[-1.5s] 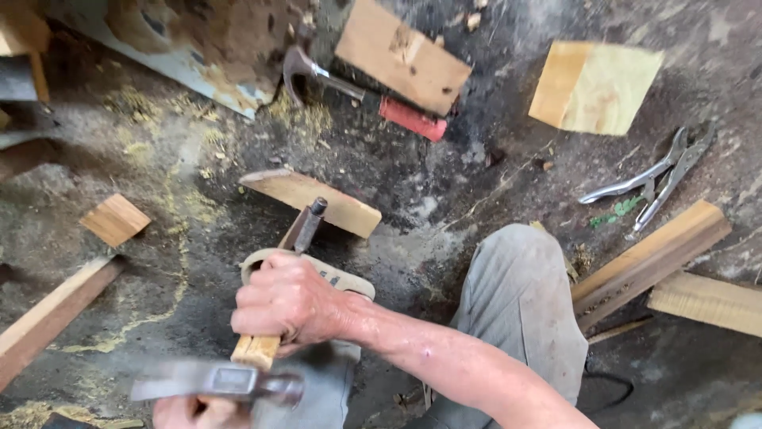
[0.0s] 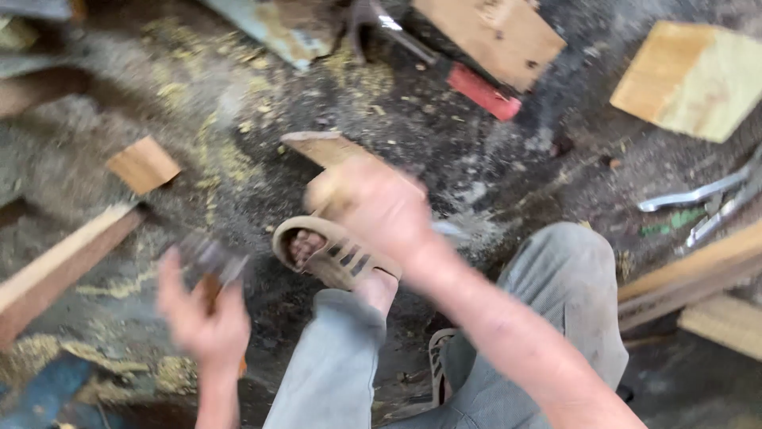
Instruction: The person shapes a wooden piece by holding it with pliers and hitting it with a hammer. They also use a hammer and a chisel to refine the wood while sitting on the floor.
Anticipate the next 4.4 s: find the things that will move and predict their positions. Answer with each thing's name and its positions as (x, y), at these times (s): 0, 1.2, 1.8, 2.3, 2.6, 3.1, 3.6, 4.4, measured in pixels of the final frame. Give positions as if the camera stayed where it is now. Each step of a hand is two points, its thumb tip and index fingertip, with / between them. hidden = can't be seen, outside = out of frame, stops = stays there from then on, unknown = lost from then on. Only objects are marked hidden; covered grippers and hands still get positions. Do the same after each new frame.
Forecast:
claw hammer with orange handle: (211, 290) (244, 311) (243, 330) (258, 349) (246, 346) (239, 354) (247, 346) (257, 362)
chisel with wooden handle: (375, 209) (337, 305) (366, 298) (411, 260) (405, 254) (388, 280) (383, 276) (392, 280)
left hand: (228, 275)/(176, 262) (259, 305)/(233, 292) (259, 324)/(235, 306) (281, 344)/(260, 317) (274, 344)/(222, 316) (267, 354)/(217, 327) (271, 346)/(223, 318) (285, 362)/(236, 335)
right hand: (331, 213)/(335, 199) (288, 337)/(309, 341) (332, 335)/(361, 339) (391, 303)/(393, 289) (390, 263)/(393, 263) (377, 285)/(384, 288) (371, 285)/(384, 285) (384, 289)/(390, 288)

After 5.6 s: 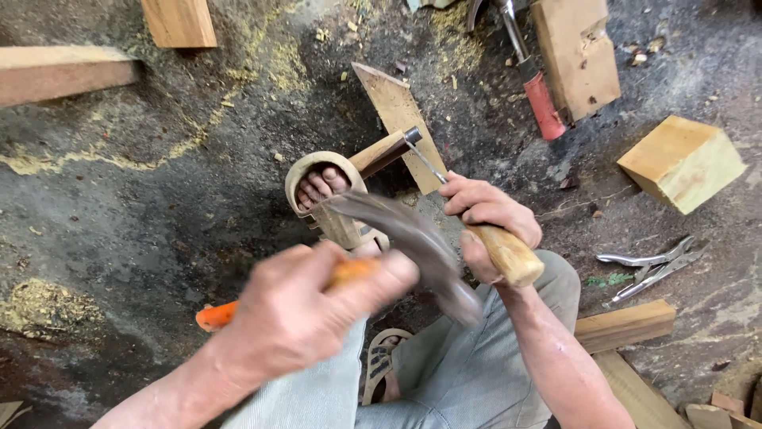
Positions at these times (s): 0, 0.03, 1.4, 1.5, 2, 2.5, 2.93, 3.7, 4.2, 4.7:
claw hammer with orange handle: (345, 274) (357, 286) (388, 333) (385, 335) (385, 339) (359, 307) (377, 347) (332, 310) (243, 139) (238, 141)
chisel with wooden handle: (472, 217) (473, 218) (465, 214) (463, 210) (465, 215) (454, 214) (443, 215) (426, 208) (579, 228) (548, 215)
left hand: (371, 275)/(402, 262) (388, 287)/(425, 280) (442, 352)/(505, 350) (442, 352)/(503, 352) (449, 346)/(522, 368) (453, 346)/(460, 339) (464, 367)/(461, 355) (409, 306)/(485, 306) (263, 147)/(261, 110) (381, 172)/(371, 150)
right hand: (464, 231)/(465, 223) (463, 233)/(465, 223) (448, 226)/(454, 225) (451, 216)/(458, 222) (447, 222)/(455, 227) (441, 225)/(445, 231) (426, 226)/(431, 228) (407, 212)/(415, 210) (553, 221)/(569, 231) (531, 213)/(548, 210)

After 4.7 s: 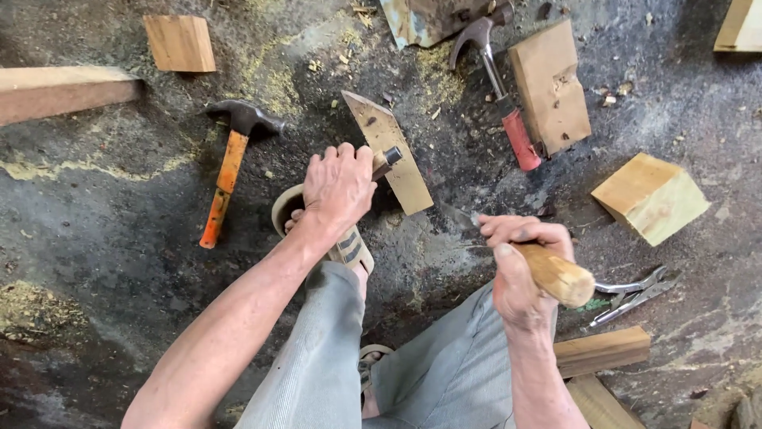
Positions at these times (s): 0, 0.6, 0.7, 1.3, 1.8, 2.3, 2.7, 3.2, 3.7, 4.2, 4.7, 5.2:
claw hammer with orange handle: (231, 164) (231, 164) (231, 164) (231, 164) (232, 158) (230, 158) (233, 159) (268, 172) (361, 324) (371, 358) (361, 342) (359, 339)
chisel with wooden handle: (514, 248) (451, 211) (447, 210) (441, 231) (445, 224) (443, 223) (449, 224) (446, 230) (439, 234) (455, 235) (448, 228) (445, 226)
left hand: (369, 193)/(360, 172) (338, 180)/(317, 154) (324, 186)/(299, 161) (284, 184)/(260, 157) (253, 180)/(234, 158) (248, 177)/(227, 153) (237, 173)/(226, 140) (271, 189)/(263, 148) (416, 356)/(376, 348) (404, 367)/(385, 353) (405, 353)/(460, 366) (400, 360)/(454, 362)
right hand: (499, 245)/(515, 243) (434, 220)/(450, 219) (431, 220)/(446, 218) (419, 247)/(430, 248) (431, 244)/(442, 238) (433, 246)/(443, 238) (456, 252)/(458, 238) (453, 264)/(454, 249) (432, 249)/(441, 246) (448, 248)/(455, 244) (448, 242)/(454, 236) (437, 229)/(442, 230)

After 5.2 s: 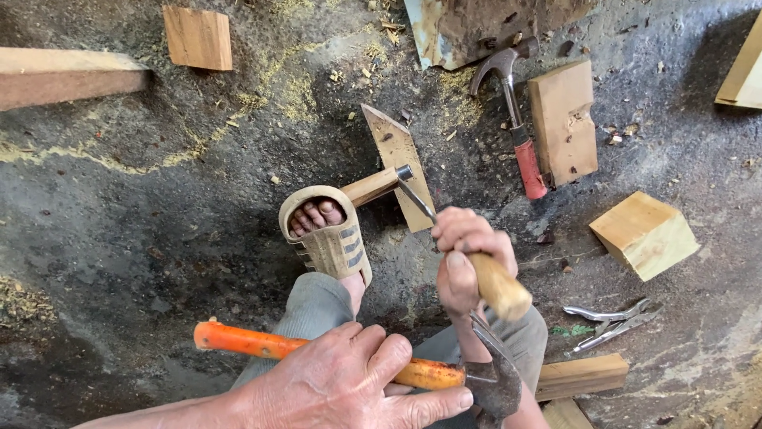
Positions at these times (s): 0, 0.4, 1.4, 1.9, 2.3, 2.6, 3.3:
claw hammer with orange handle: (375, 363) (371, 368) (279, 389) (336, 375) (328, 350) (324, 335) (252, 224)
chisel with wooden handle: (462, 250) (452, 250) (430, 263) (418, 280) (418, 264) (409, 269) (448, 259)
left hand: (413, 386)/(471, 392) (419, 374)/(483, 402) (334, 383)/(327, 401) (373, 392)/(403, 358) unknown
right hand: (454, 252)/(459, 254) (436, 256)/(447, 257) (404, 262)/(414, 272) (392, 273)/(404, 281) (390, 260)/(400, 274) (384, 269)/(397, 276) (423, 251)/(434, 270)

